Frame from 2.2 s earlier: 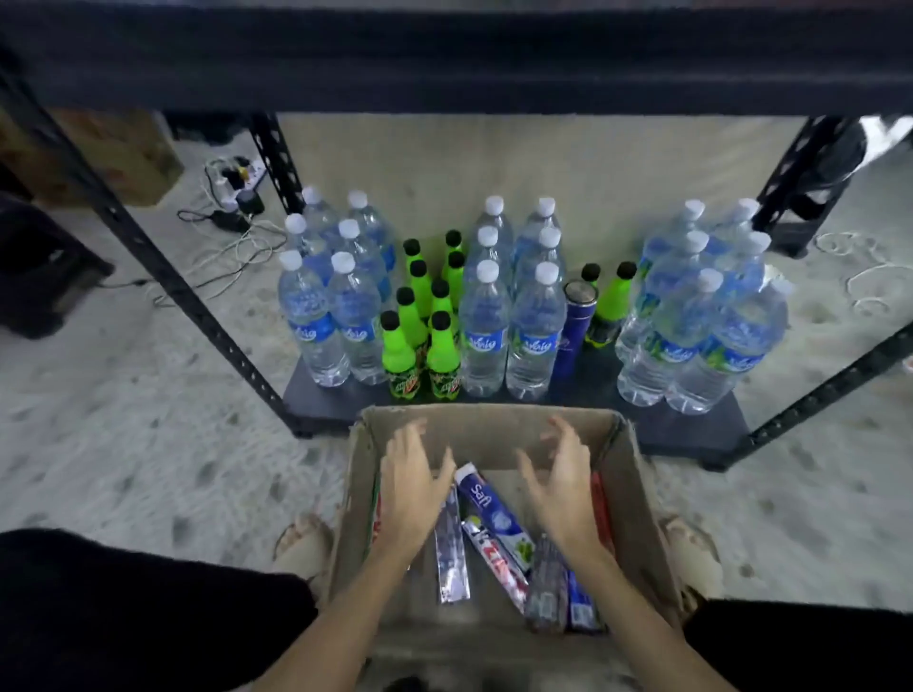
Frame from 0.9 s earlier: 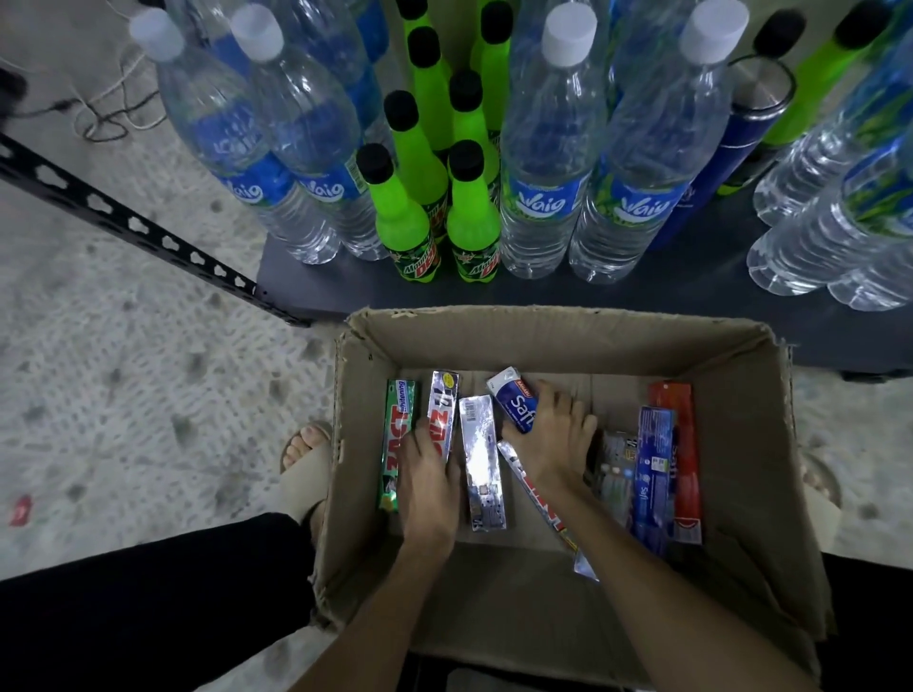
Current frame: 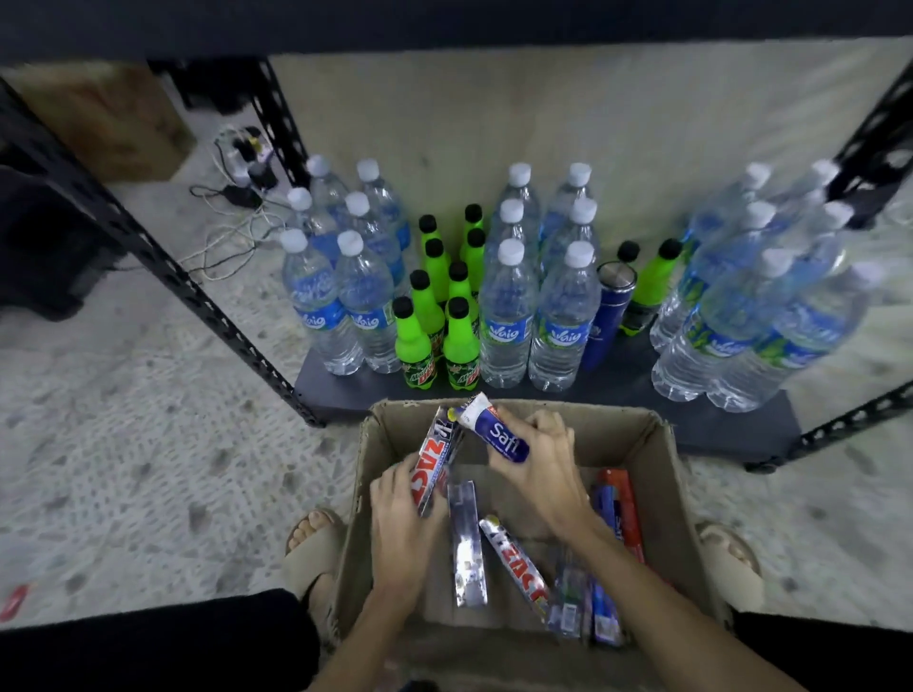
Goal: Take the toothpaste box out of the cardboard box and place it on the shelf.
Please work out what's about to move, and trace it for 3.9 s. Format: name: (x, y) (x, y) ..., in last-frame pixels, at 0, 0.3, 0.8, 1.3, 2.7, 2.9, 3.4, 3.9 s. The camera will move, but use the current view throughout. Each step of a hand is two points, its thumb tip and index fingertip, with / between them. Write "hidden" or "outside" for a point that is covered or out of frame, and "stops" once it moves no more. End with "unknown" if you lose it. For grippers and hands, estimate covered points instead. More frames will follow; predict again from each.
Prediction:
silver and black Zact Smokers toothpaste box: (432, 459) (445, 403) (486, 138) outside outside outside outside outside
blue Safi toothpaste box: (511, 445) (555, 406) outside outside outside outside outside outside
left hand: (438, 494)/(420, 457) (448, 449)/(426, 397) (442, 200)/(433, 78) outside outside outside outside outside
right hand: (491, 453)/(497, 409) (521, 416)/(531, 360) (839, 71)/outside outside outside outside outside outside

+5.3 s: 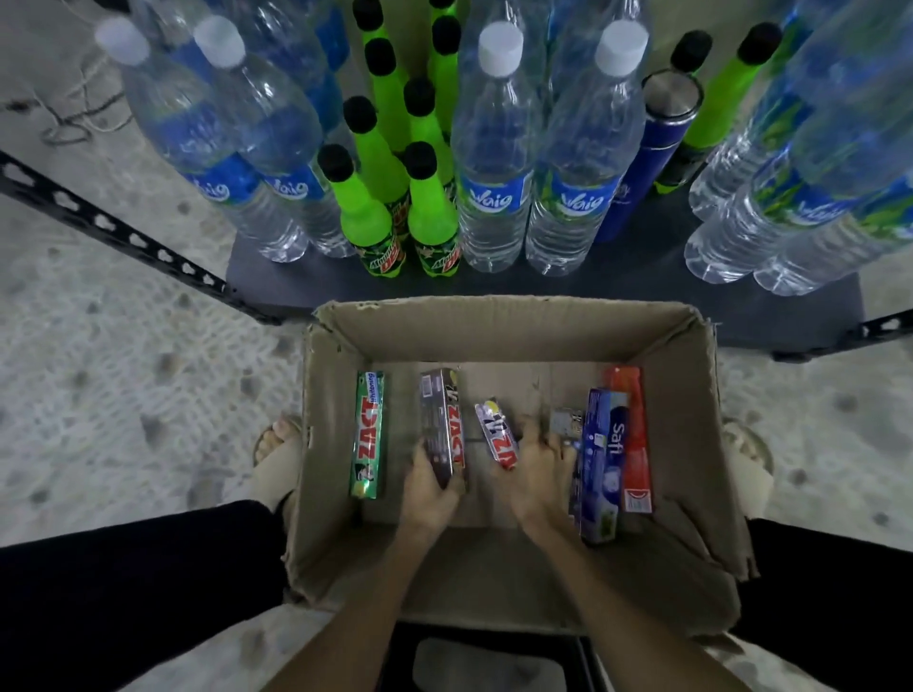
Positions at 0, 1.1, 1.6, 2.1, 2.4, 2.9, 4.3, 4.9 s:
silver and black Zact Smokers toothpaste box: (444, 425) (437, 407) (422, 393) hidden hidden hidden hidden hidden
silver and black Zact Smokers toothpaste box: (501, 442) (505, 416) (563, 405) hidden hidden hidden hidden hidden
left hand: (462, 480)/(432, 441) (439, 450)/(424, 423) (415, 413)/(399, 366) unknown
right hand: (487, 456)/(530, 408) (495, 452)/(523, 413) (550, 427)/(570, 365) unknown

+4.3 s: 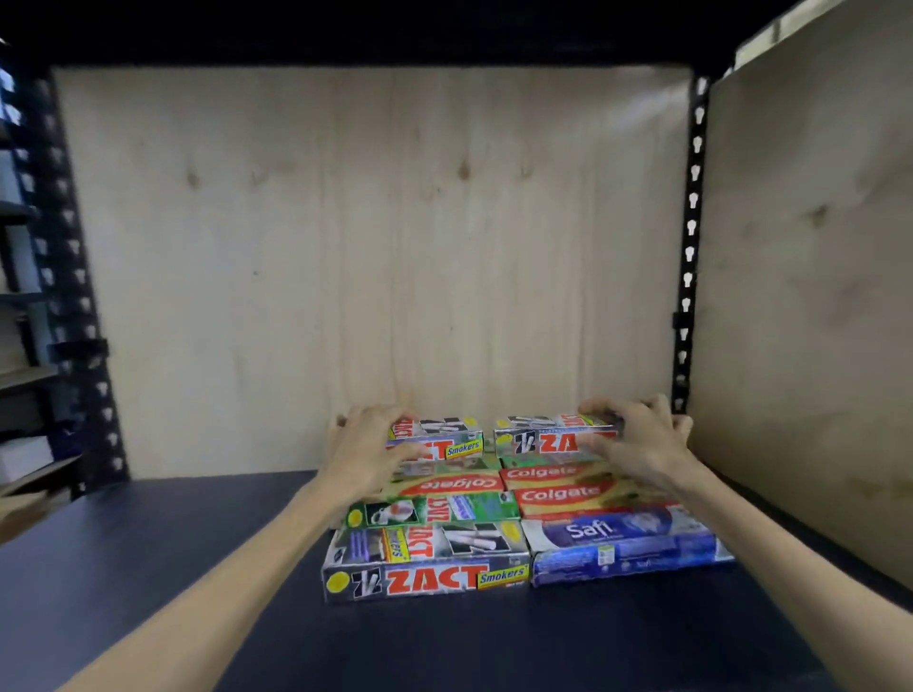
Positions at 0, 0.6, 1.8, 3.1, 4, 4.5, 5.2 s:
silver and black Zact Smokers toothpaste box: (425, 439) (439, 432) (436, 418) stops
silver and black Zact Smokers toothpaste box: (556, 435) (541, 427) (544, 419) stops
left hand: (430, 442)/(419, 414) (445, 440)/(427, 405) outside outside outside outside outside
right hand: (576, 430)/(580, 404) (560, 424)/(564, 398) outside outside outside outside outside

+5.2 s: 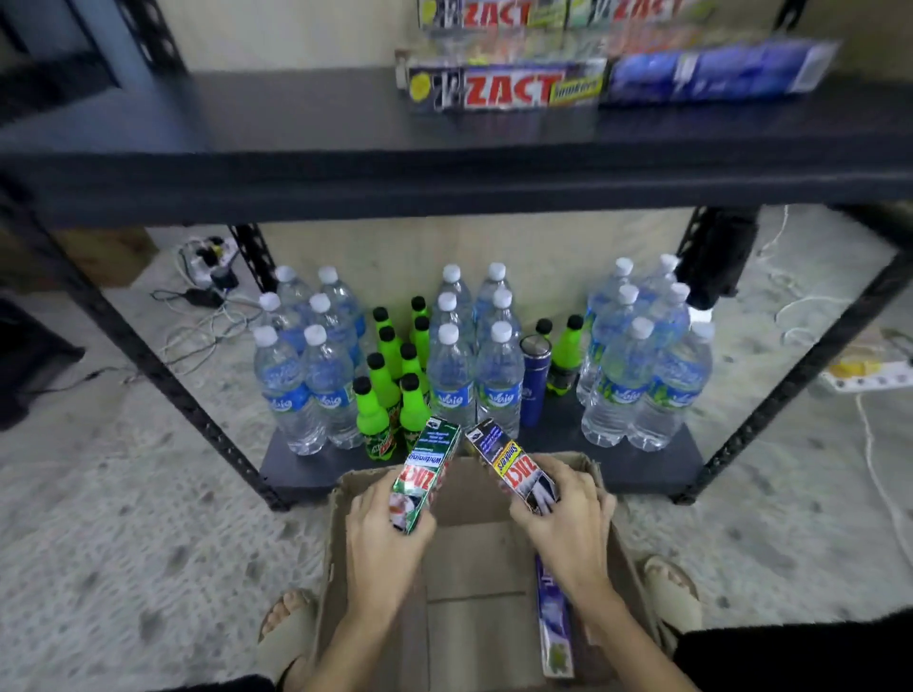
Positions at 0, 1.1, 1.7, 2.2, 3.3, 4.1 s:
green Zact Whitening toothpaste box: (424, 475) (472, 16) (490, 56) (496, 33) hidden hidden
silver and black Zact Smokers toothpaste box: (514, 468) (650, 9) (617, 51) (630, 21) hidden hidden
blue Safi toothpaste box: (553, 616) (553, 616) (553, 616) (553, 616) (553, 616) (548, 590)
left hand: (424, 519)/(405, 472) outside (481, 3)/outside outside (500, 567)/(472, 534) (574, 613)/(537, 598)
right hand: (515, 502)/(532, 464) outside outside outside (557, 587)/(587, 556) (573, 612)/(601, 588)

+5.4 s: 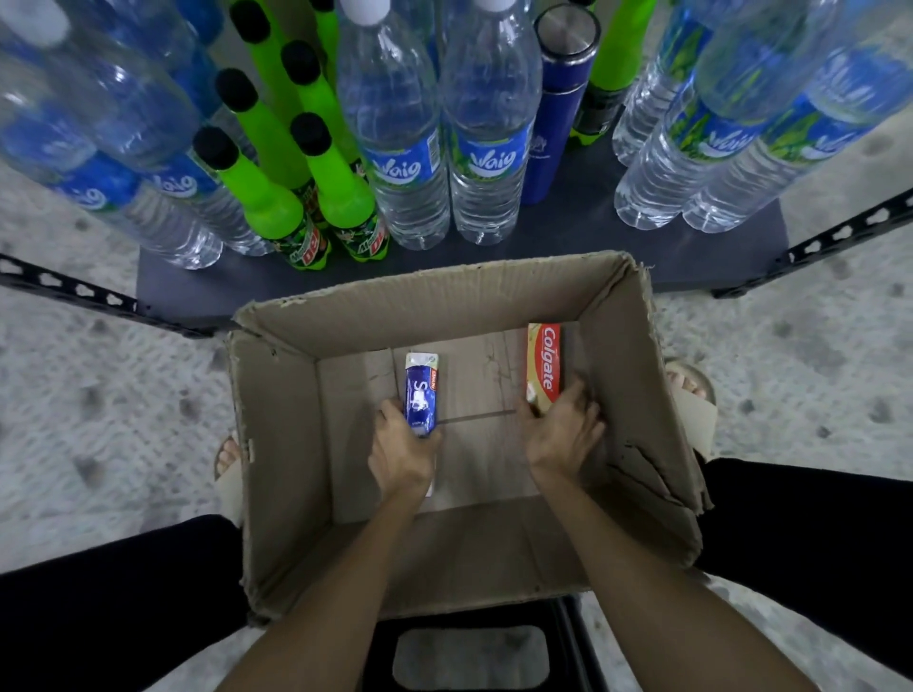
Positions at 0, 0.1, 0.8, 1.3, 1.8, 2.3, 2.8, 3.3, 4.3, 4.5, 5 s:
blue Safi toothpaste box: (421, 411) (420, 407) (397, 324) hidden hidden hidden hidden hidden hidden hidden hidden
red Colgate toothpaste box: (544, 371) (541, 371) (560, 235) outside hidden hidden hidden hidden hidden hidden hidden
left hand: (444, 429)/(403, 411) (442, 429)/(403, 410) (400, 397)/(355, 335) unknown
right hand: (521, 397)/(573, 379) (526, 397)/(571, 375) (592, 369)/(686, 248) unknown

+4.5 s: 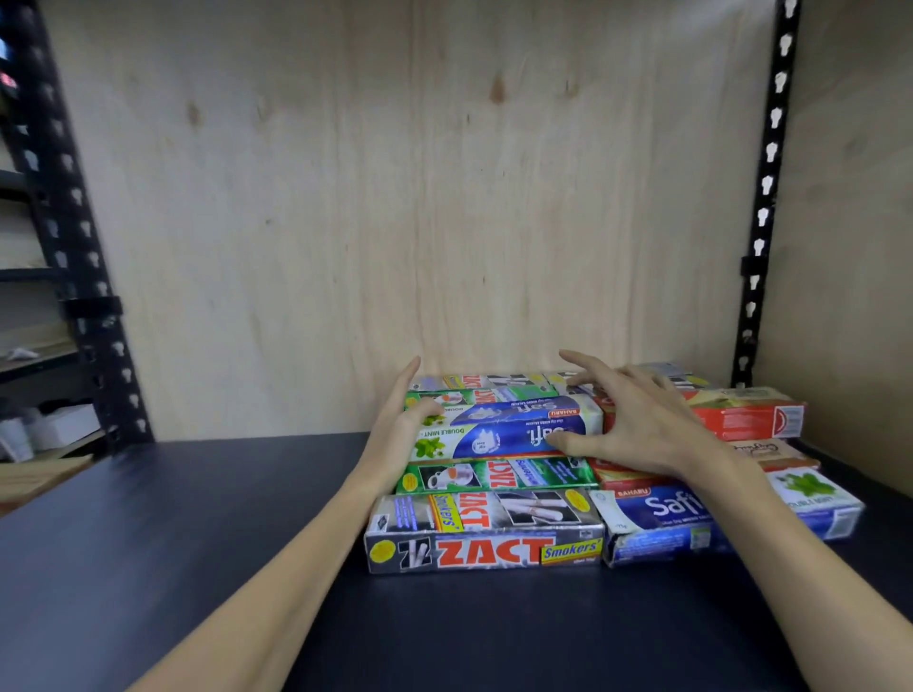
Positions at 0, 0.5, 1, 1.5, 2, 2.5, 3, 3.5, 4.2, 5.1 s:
silver and black Zact Smokers toothpaste box: (485, 532) (473, 533) (337, 551) (262, 477) (208, 463) (222, 441) (226, 437) (206, 438) stops
silver and black Zact Smokers toothpaste box: (478, 381) (478, 381) (478, 381) (478, 381) (478, 381) (478, 381) (478, 381) (478, 381) (478, 381) (340, 389)
left hand: (448, 401)/(432, 353) (380, 427)/(383, 407) (258, 582)/(245, 485) (185, 499)/(139, 461) (170, 509)/(147, 446) (158, 462)/(130, 432) (170, 457)/(139, 397) (240, 425)/(224, 385) (402, 377)/(407, 365) (289, 403)/(279, 377)
right hand: (551, 438)/(564, 349) (506, 551)/(507, 483) (361, 591)/(360, 497) (240, 517)/(278, 447) (236, 468)/(235, 410) (237, 442)/(257, 394) (237, 442)/(255, 386) (288, 428)/(322, 368) (479, 381)/(520, 341) (353, 399)/(388, 326)

